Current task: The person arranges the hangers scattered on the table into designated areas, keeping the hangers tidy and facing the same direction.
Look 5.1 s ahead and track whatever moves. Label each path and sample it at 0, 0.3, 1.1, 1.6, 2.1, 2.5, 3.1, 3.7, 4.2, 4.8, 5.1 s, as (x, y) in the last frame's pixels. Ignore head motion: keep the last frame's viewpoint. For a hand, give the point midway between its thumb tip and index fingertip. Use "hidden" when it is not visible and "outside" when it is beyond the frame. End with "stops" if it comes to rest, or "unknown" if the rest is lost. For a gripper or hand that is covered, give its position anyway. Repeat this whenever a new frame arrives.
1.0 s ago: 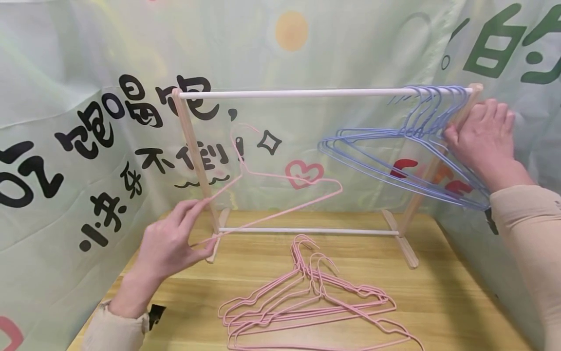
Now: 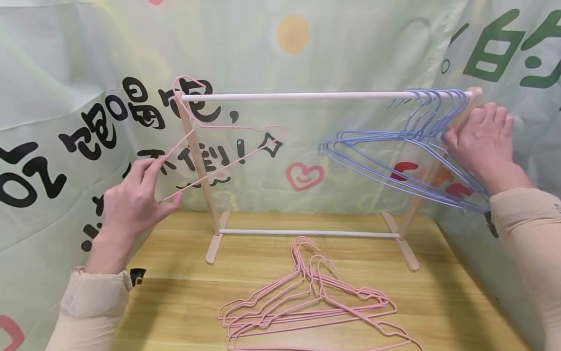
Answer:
pink wire hanger: (206, 152) (204, 158) stops
left hand: (175, 173) (176, 176) (173, 180) (170, 178) (187, 189) (235, 220) (295, 295) (302, 335) (299, 334) (299, 335) (298, 329)

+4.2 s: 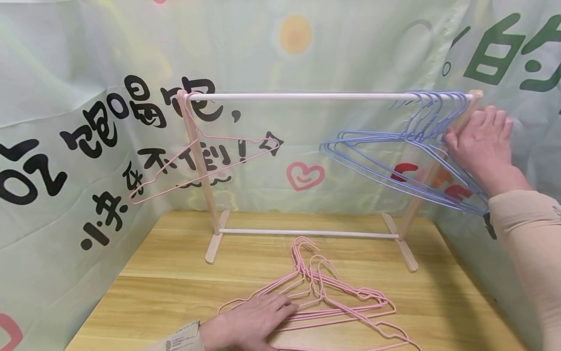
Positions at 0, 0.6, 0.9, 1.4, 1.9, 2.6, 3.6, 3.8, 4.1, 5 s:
pink wire hanger: (321, 330) (323, 328) (325, 326) (323, 313) (313, 277) (281, 217) (236, 146) (225, 146) (217, 148) (214, 160)
left hand: (299, 334) (299, 335) (298, 329) (294, 316) (281, 285) (248, 235) (203, 167) (194, 162) (187, 163) (189, 174)

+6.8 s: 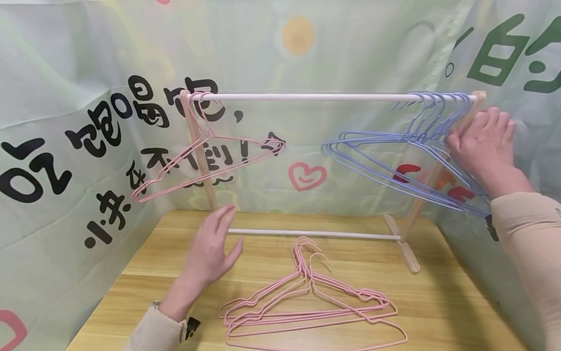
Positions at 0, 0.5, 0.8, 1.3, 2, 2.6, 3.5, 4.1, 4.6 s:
pink wire hanger: (313, 322) (313, 322) (313, 322) (313, 322) (312, 318) (311, 313) (312, 294) (291, 244) (265, 207)
left hand: (243, 224) (285, 274) (296, 305) (297, 329) (293, 322) (289, 316) (283, 292) (259, 256) (233, 222)

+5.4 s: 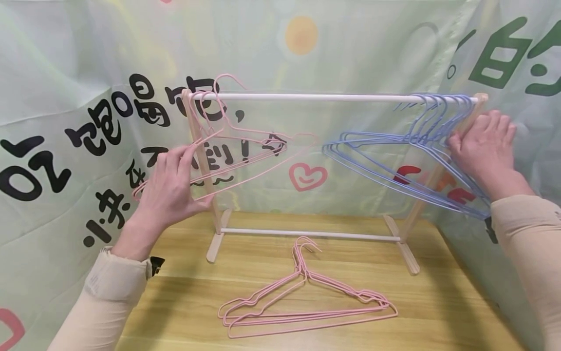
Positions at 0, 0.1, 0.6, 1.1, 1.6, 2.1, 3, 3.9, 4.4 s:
pink wire hanger: (238, 156) (235, 156) (225, 160) stops
left hand: (209, 172) (207, 170) (200, 172) (192, 170) (191, 172) (201, 184) (264, 239) (296, 300) (295, 312)

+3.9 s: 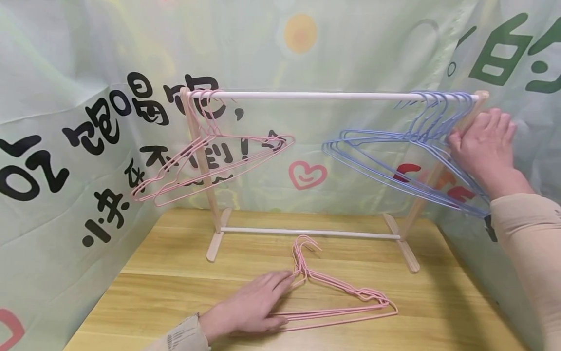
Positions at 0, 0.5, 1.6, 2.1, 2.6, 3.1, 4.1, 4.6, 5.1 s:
pink wire hanger: (308, 305) (307, 305) (308, 295) (310, 288) (304, 271) (291, 244) (244, 186) (240, 155) (237, 154)
left hand: (296, 299) (296, 311) (290, 303) (289, 295) (282, 280) (268, 257) (222, 201) (214, 171) (215, 164)

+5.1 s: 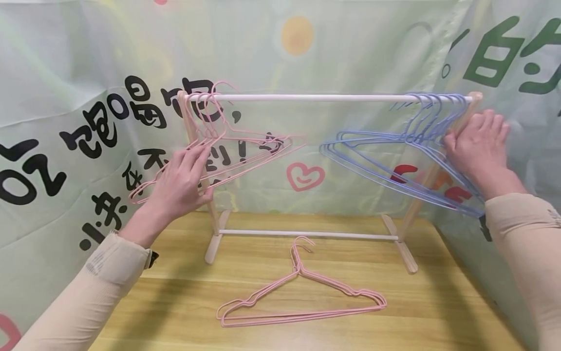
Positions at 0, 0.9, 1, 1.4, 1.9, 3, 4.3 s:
pink wire hanger: (234, 156) (225, 160) stops
left hand: (212, 166) (205, 171) (204, 171) (204, 172) (207, 180) (271, 247) (287, 302)

